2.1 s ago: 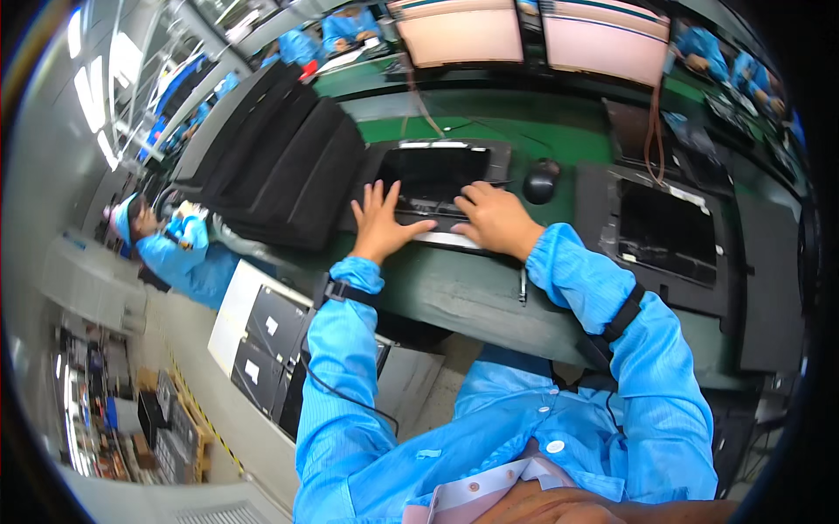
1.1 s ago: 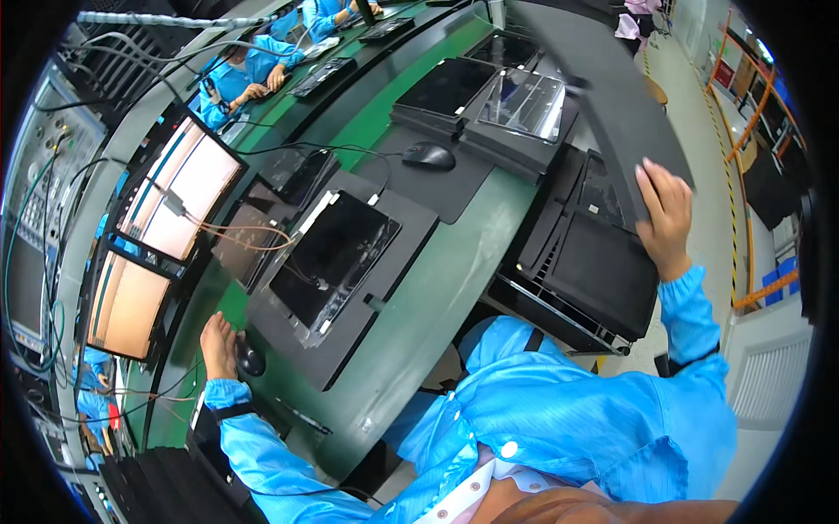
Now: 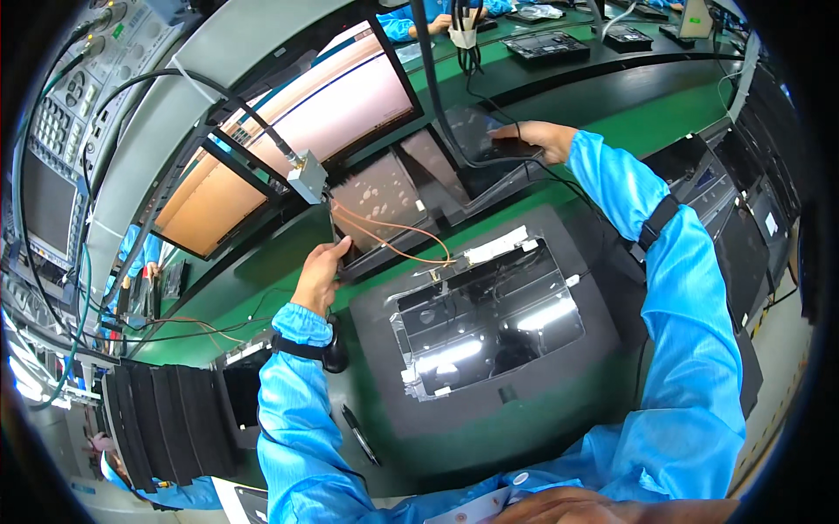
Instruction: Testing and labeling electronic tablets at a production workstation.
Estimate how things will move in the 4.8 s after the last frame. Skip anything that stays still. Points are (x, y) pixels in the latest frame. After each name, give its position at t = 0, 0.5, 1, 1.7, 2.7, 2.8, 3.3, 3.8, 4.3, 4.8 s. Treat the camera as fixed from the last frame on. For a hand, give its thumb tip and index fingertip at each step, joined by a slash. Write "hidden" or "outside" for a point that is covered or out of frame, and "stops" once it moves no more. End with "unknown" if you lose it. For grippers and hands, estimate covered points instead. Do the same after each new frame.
black pen: (361, 435) (361, 435) (361, 435) (364, 443) (314, 517) outside outside outside outside outside
black foam tray: (439, 190) (617, 114) (726, 189) hidden hidden hidden hidden hidden hidden hidden
foam tray with two wrapped tablets: hidden hidden hidden (349, 495) (349, 495) (349, 495) (349, 495) (343, 508) outside outside
film-wrapped gray tablet: (378, 206) (570, 80) (701, 160) hidden hidden hidden hidden hidden hidden hidden
film-wrapped gray tablet: (478, 151) (680, 133) (755, 237) hidden hidden hidden hidden hidden hidden hidden
left hand: (349, 237)/(350, 246) (324, 193)/(333, 187) (266, 477)/(264, 467) outside outside outside outside outside outside outside
right hand: (493, 136)/(495, 150) (704, 148)/(697, 149) (769, 255)/(760, 258) (371, 431)/(359, 434) (315, 521)/(316, 519) outside outside outside outside outside

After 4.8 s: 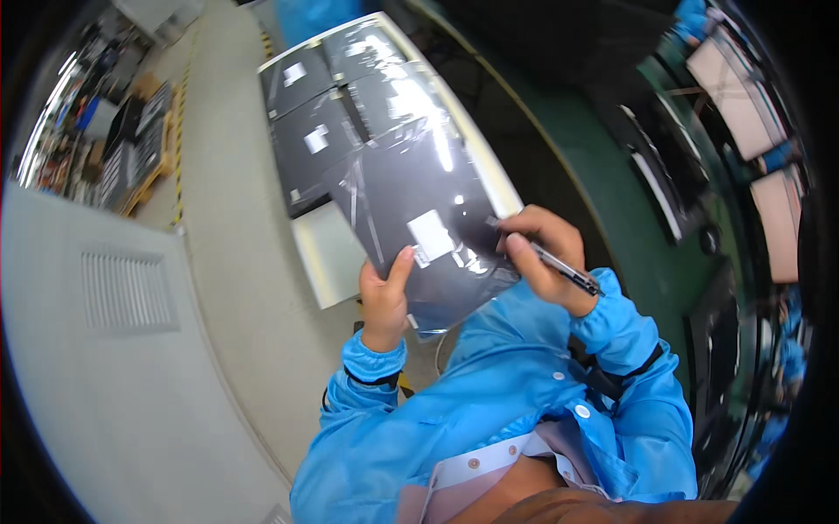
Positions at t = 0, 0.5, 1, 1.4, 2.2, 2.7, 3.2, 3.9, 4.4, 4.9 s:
black pen: (551, 259) (636, 340) (684, 440) (582, 522) hidden hidden hidden (552, 289) (678, 288) (682, 285)
black foam tray: outside outside outside outside hidden (624, 209) (422, 233) (367, 225) stops
film-wrapped gray tablet: (422, 229) (641, 263) (649, 280) (667, 309) (607, 212) (154, 423) (248, 304) (452, 194) stops
left hand: (406, 250)/(402, 230) (599, 270)/(603, 255) (627, 252)/(615, 232) (656, 272)/(644, 257) (575, 186)/(593, 181) (159, 410)/(142, 393) (233, 347)/(239, 320) (417, 190)/(417, 187) (561, 236)/(568, 214) (689, 373)/(712, 352)
right hand: (511, 235)/(501, 219) (617, 309)/(624, 298) (678, 431)/(692, 436) (592, 504)/outside unknown

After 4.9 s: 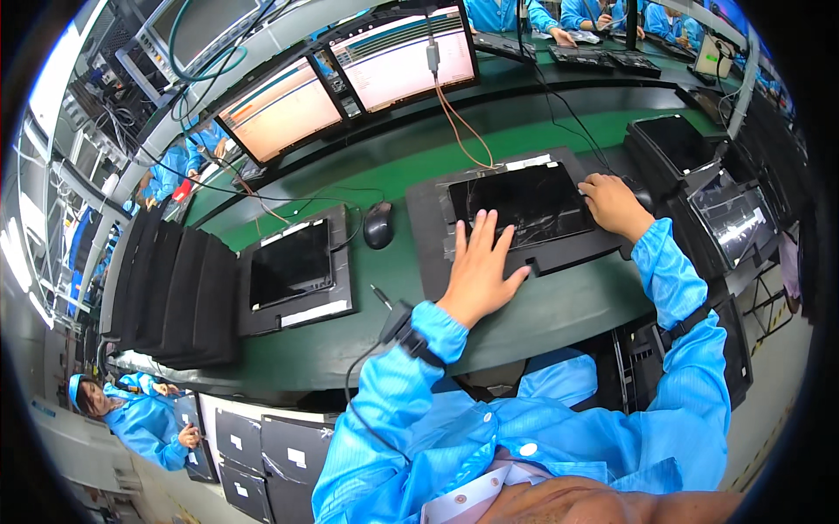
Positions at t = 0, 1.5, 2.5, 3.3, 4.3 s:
film-wrapped gray tablet: (520, 207) hidden hidden hidden (298, 509)
film-wrapped gray tablet: (675, 141) (675, 141) (675, 141) (646, 136) (414, 301)
black cable with white plug: (583, 189) (605, 230) (605, 230) (605, 230) (487, 290)
left hand: (521, 270)/(505, 230) (306, 438)/(294, 428) (493, 331)/(493, 325) (491, 289)/(511, 282) (391, 337)/(402, 325)
right hand: (590, 199)/(587, 192) (625, 192)/(633, 168) (628, 199)/(628, 181) (668, 169)/(674, 157) (502, 290)/(486, 278)

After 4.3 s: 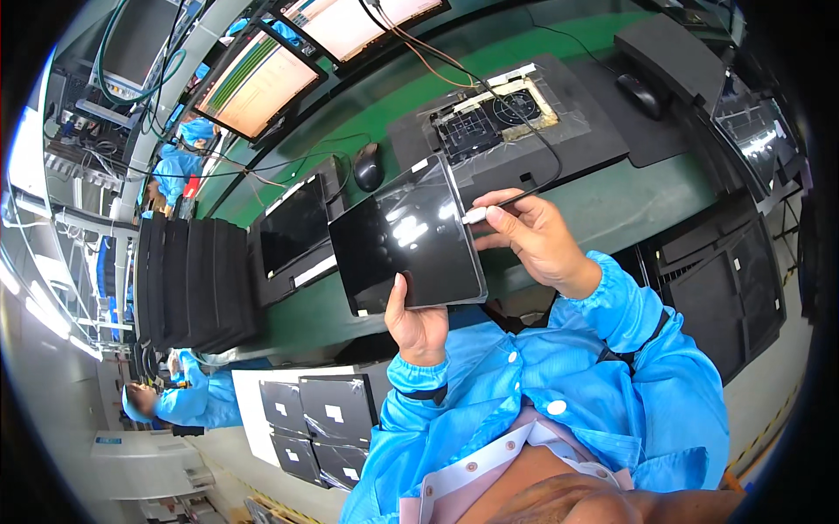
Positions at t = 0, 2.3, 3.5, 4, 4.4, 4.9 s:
film-wrapped gray tablet: (294, 225) (293, 232) (212, 261) stops
film-wrapped gray tablet: (404, 238) (501, 118) stops
film-wrapped gray tablet: (758, 141) (758, 141) (758, 141) (758, 141) (758, 141) (762, 123)
black cable with white plug: (477, 215) hidden hidden hidden (572, 94) (572, 94)
left hand: (393, 278)/(402, 265) (344, 242)/(314, 224) (207, 272)/(199, 293) (281, 257)/(260, 258) (392, 276)/(383, 263) (500, 260)/(502, 244)
right hand: (493, 212)/(474, 201) (347, 194)/(346, 185) (364, 179)/(364, 148) (365, 179)/(373, 150) (634, 106)/(643, 58) (750, 153)/(745, 133)

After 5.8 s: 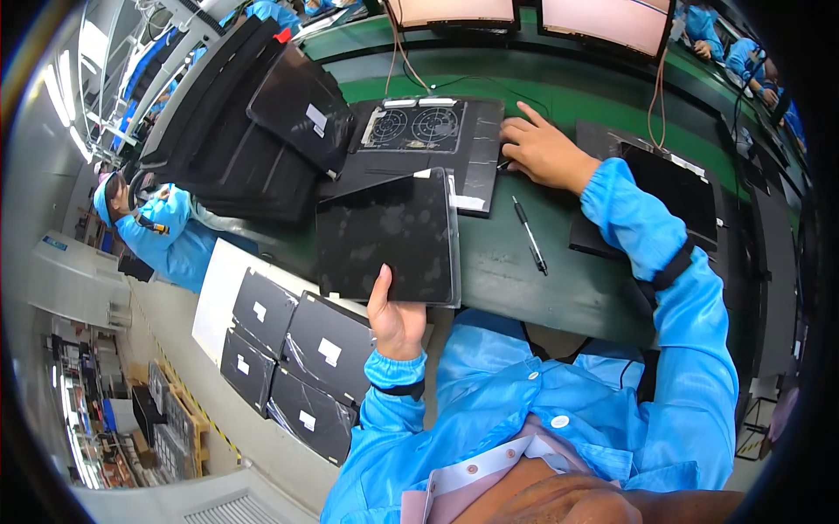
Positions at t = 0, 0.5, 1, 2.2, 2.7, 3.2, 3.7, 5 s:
black pen: (530, 236) hidden hidden (529, 201) (459, 312) (329, 403) (333, 381) (528, 204)
black foam tray: (773, 262) (773, 262) (773, 262) hidden hidden hidden hidden (784, 300)
film-wrapped gray tablet: (388, 241) (396, 224) (402, 216) (419, 141) stops
black cable with white plug: (503, 164) (471, 207) (482, 206) hidden hidden hidden hidden hidden
left hand: (383, 269)/(389, 244) (390, 252)/(397, 232) (405, 237)/(415, 217) (415, 207)/(394, 192) (344, 417)/(305, 417) (359, 428)/(308, 424) (362, 425)/(308, 420) (373, 321)/(369, 302)
right hand: (511, 164)/(505, 150) (483, 221)/(478, 204) (488, 216)/(487, 203) (519, 210)/(524, 181) (405, 335)/(409, 315) (316, 420)/(316, 417) (313, 395)/(306, 387) (765, 343)/(780, 326)

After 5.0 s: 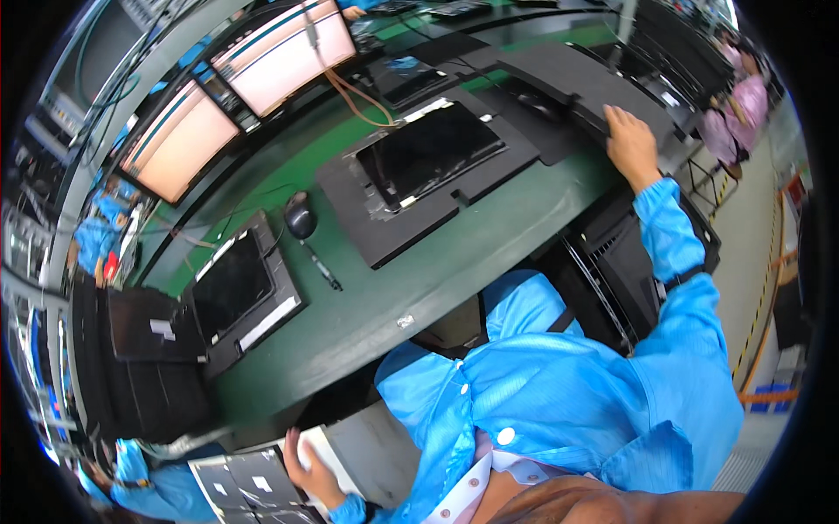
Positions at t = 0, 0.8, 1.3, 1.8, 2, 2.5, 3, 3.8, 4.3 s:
black foam tray: (590, 89) (354, 500) (333, 499) (297, 512) (297, 512) (297, 512) (297, 512) hidden hidden
black foam tray with tablet: hidden hidden hidden hidden hidden hidden (275, 160) (343, 114) (386, 74)
film-wrapped gray tablet: (155, 326) (155, 326) (155, 326) (146, 327) (142, 306) (287, 482) (308, 480) hidden hidden
left hand: (304, 443)/(290, 433) outside outside (316, 508)/(303, 513) (313, 470)/(294, 472) outside/(282, 506) (305, 508)/(308, 510) (278, 178)/(275, 181) (318, 127)/(320, 133)
right hand: (611, 134)/(608, 108) (377, 455)/(366, 474) (355, 456)/(345, 472) (166, 367)/(150, 331) (153, 343)/(148, 317) (302, 457)/(295, 480) (328, 401)/(309, 408) (403, 79)/(413, 90) (438, 45)/(433, 55)

